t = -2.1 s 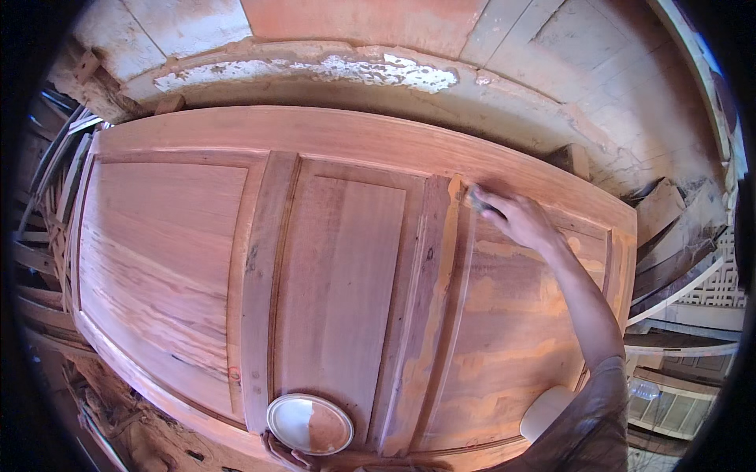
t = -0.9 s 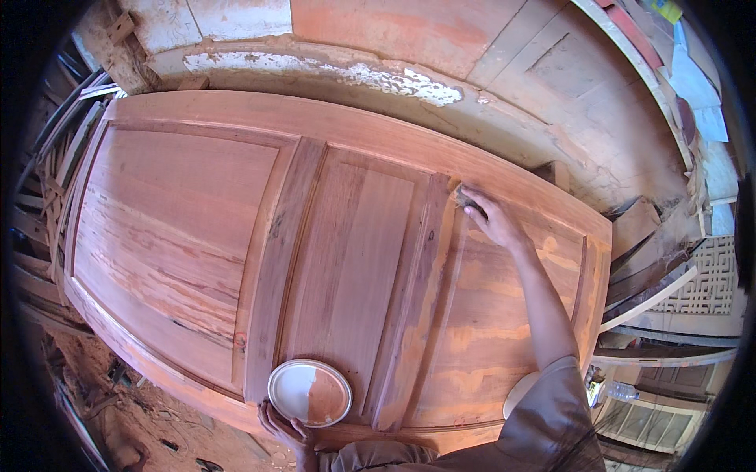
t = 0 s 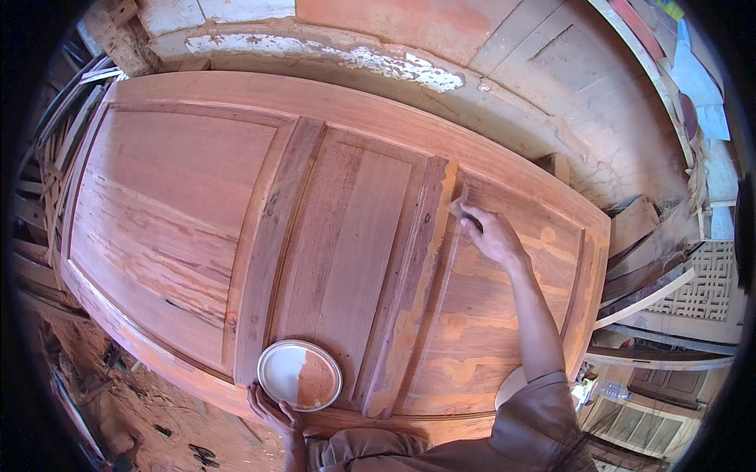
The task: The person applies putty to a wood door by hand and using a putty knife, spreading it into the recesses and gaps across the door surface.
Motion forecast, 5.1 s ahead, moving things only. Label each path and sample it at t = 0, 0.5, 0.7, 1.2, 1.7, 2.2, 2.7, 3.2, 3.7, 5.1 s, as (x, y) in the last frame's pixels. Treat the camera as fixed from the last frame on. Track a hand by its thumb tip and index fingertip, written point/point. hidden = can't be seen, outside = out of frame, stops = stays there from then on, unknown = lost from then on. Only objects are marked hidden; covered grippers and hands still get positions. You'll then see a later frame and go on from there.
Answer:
putty knife with dark handle: (463, 214) (464, 237) (464, 166) (455, 190) (449, 230) (440, 223) (445, 212) (436, 258) (433, 260) (428, 286)
right hand: (464, 218)/(462, 201) (463, 232)/(463, 212) (468, 173)/(467, 164) (451, 195)/(451, 191) (450, 243)/(448, 219) (445, 235)/(437, 213) (445, 215)/(444, 204) (438, 262)/(435, 245) (441, 274)/(433, 251) (434, 301)/(426, 281)

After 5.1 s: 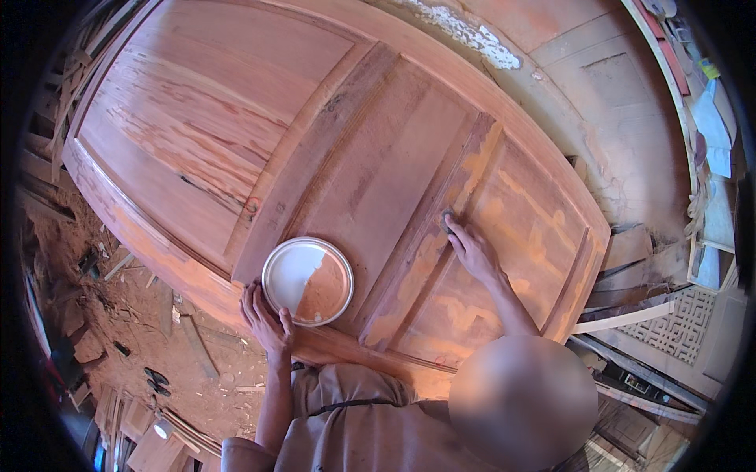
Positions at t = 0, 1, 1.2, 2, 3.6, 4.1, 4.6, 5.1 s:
putty knife with dark handle: (449, 223) (486, 255) (483, 203) (487, 151) (472, 182) (474, 161) (492, 241) (483, 190)
right hand: (452, 239)/(449, 217) (474, 256)/(476, 238) (483, 214)/(488, 193) (486, 157)/(488, 139) (477, 194)/(474, 174) (472, 166)/(472, 159) (480, 227)/(476, 219) (484, 201)/(489, 178)

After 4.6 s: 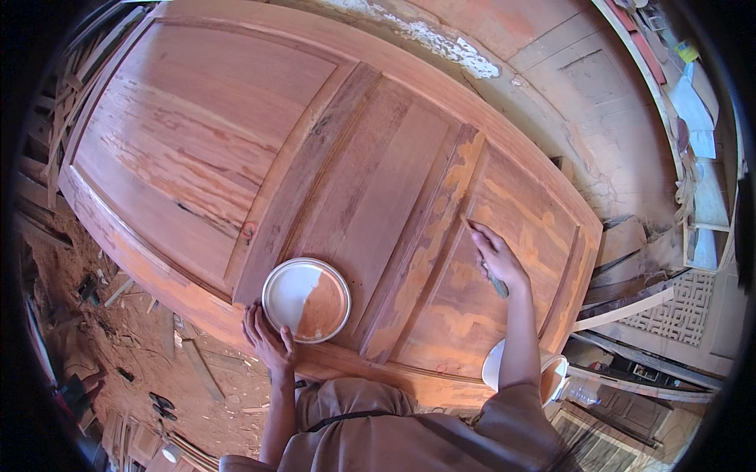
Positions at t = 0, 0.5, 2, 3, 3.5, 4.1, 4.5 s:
putty knife with dark handle: (482, 250) (470, 200) (470, 209) (464, 269) (428, 291) (448, 382) (437, 389)
left hand: (284, 326)/(256, 309) (278, 330)/(252, 312) (276, 327)/(249, 313) (281, 322)/(255, 306) (276, 323)/(251, 308) (280, 313)/(257, 300) (277, 310)/(264, 300)
right hand: (469, 237)/(465, 229) (472, 211)/(475, 188) (472, 218)/(469, 198) (453, 255)/(449, 244) (446, 273)/(419, 266) (469, 369)/(451, 367) (457, 377)/(437, 367)

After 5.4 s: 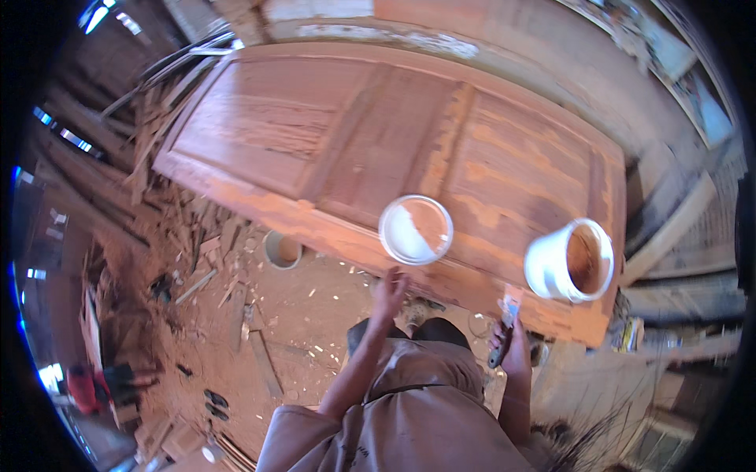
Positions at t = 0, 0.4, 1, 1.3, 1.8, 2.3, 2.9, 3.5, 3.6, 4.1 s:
putty knife with dark handle: (504, 328) (578, 324) (504, 330) (485, 335) (523, 366) (520, 346) (490, 360) (523, 330) (514, 325) (595, 290)
left hand: (404, 277)/(396, 266) (338, 335)/(336, 333) (347, 346)/(341, 345) (344, 336)/(340, 333) (355, 329)/(351, 327) (347, 344)/(344, 343) (347, 342)/(343, 339) (350, 342)/(347, 340) (348, 346)/(345, 345) (357, 343)/(353, 342)
right hand: (517, 314)/(499, 311) (590, 309)/(589, 296) (494, 329)/(496, 332) (481, 334)/(484, 338) (515, 359)/(523, 357) (522, 343)/(511, 344) (485, 359)/(494, 359) (529, 332)/(530, 335) (517, 327)/(520, 331) (582, 306)/(587, 291)

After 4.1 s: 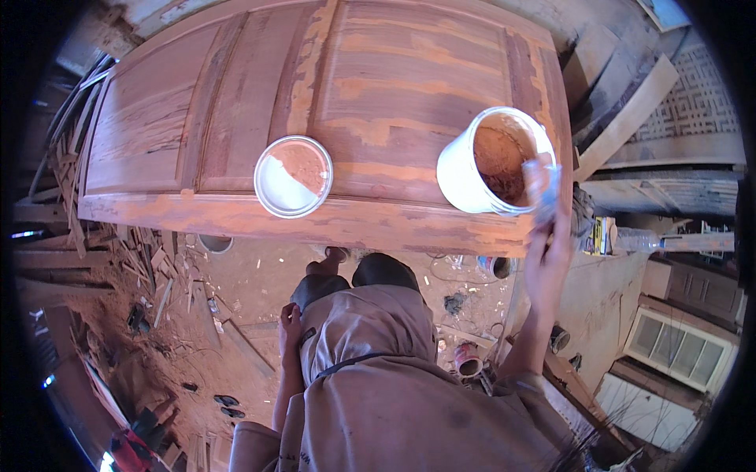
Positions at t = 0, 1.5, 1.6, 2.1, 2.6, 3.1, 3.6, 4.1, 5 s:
putty knife with dark handle: (545, 203) (430, 263) (446, 297) (481, 261) (434, 250) (587, 211) (552, 223) (477, 195) (466, 211)
round white lid with putty: (293, 176) (293, 176) (293, 176) (293, 176) (293, 176) (293, 176) (293, 176) (293, 176) (147, 185)
white bucket of putty: (496, 163) (496, 163) (496, 163) (496, 163) (496, 163) (496, 163) (507, 172) (421, 136) (399, 135)
left hand: (296, 306)/(294, 304) (293, 304)/(292, 302) (298, 298)/(297, 296) (289, 309)/(289, 306) (289, 310)/(289, 308) (296, 248)/(296, 236) (505, 159)/(479, 141) (383, 124)/(377, 115) (129, 209)/(128, 208)
right hand: (529, 226)/(533, 206) (423, 283)/(437, 270) (437, 298)/(453, 287) (488, 259)/(494, 268) (448, 253)/(449, 260) (568, 203)/(582, 185) (553, 189)/(549, 181) (480, 159)/(481, 163) (481, 162)/(475, 169)

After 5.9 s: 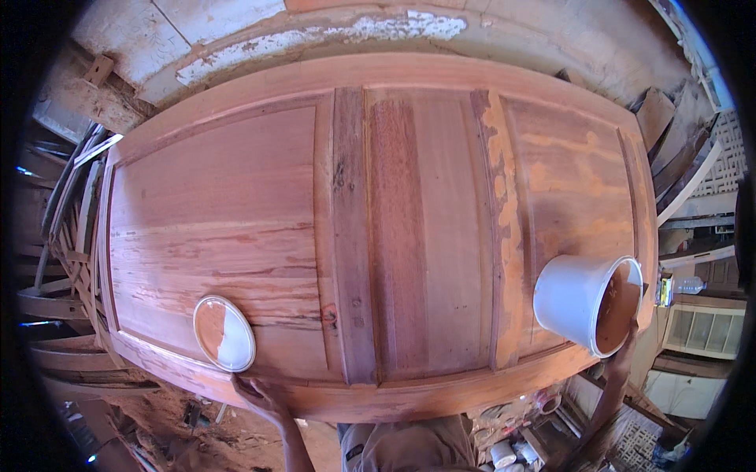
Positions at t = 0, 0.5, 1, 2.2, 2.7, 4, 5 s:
putty knife with dark handle: (634, 328) hidden hidden (596, 270) (603, 274) (594, 285) (636, 318)
round white lid with putty: (223, 333) (228, 331) (232, 345) (225, 319) stops
left hand: (249, 376)/(230, 370) (254, 374)/(237, 371) (255, 388)/(241, 383) (254, 359)/(238, 355) stops
right hand: (635, 320)/(619, 305) (625, 324)/(617, 314) (629, 335)/(623, 331) (598, 281)/(594, 269) (609, 289)/(601, 281) (604, 292)/(600, 290) (631, 336)/(641, 329)

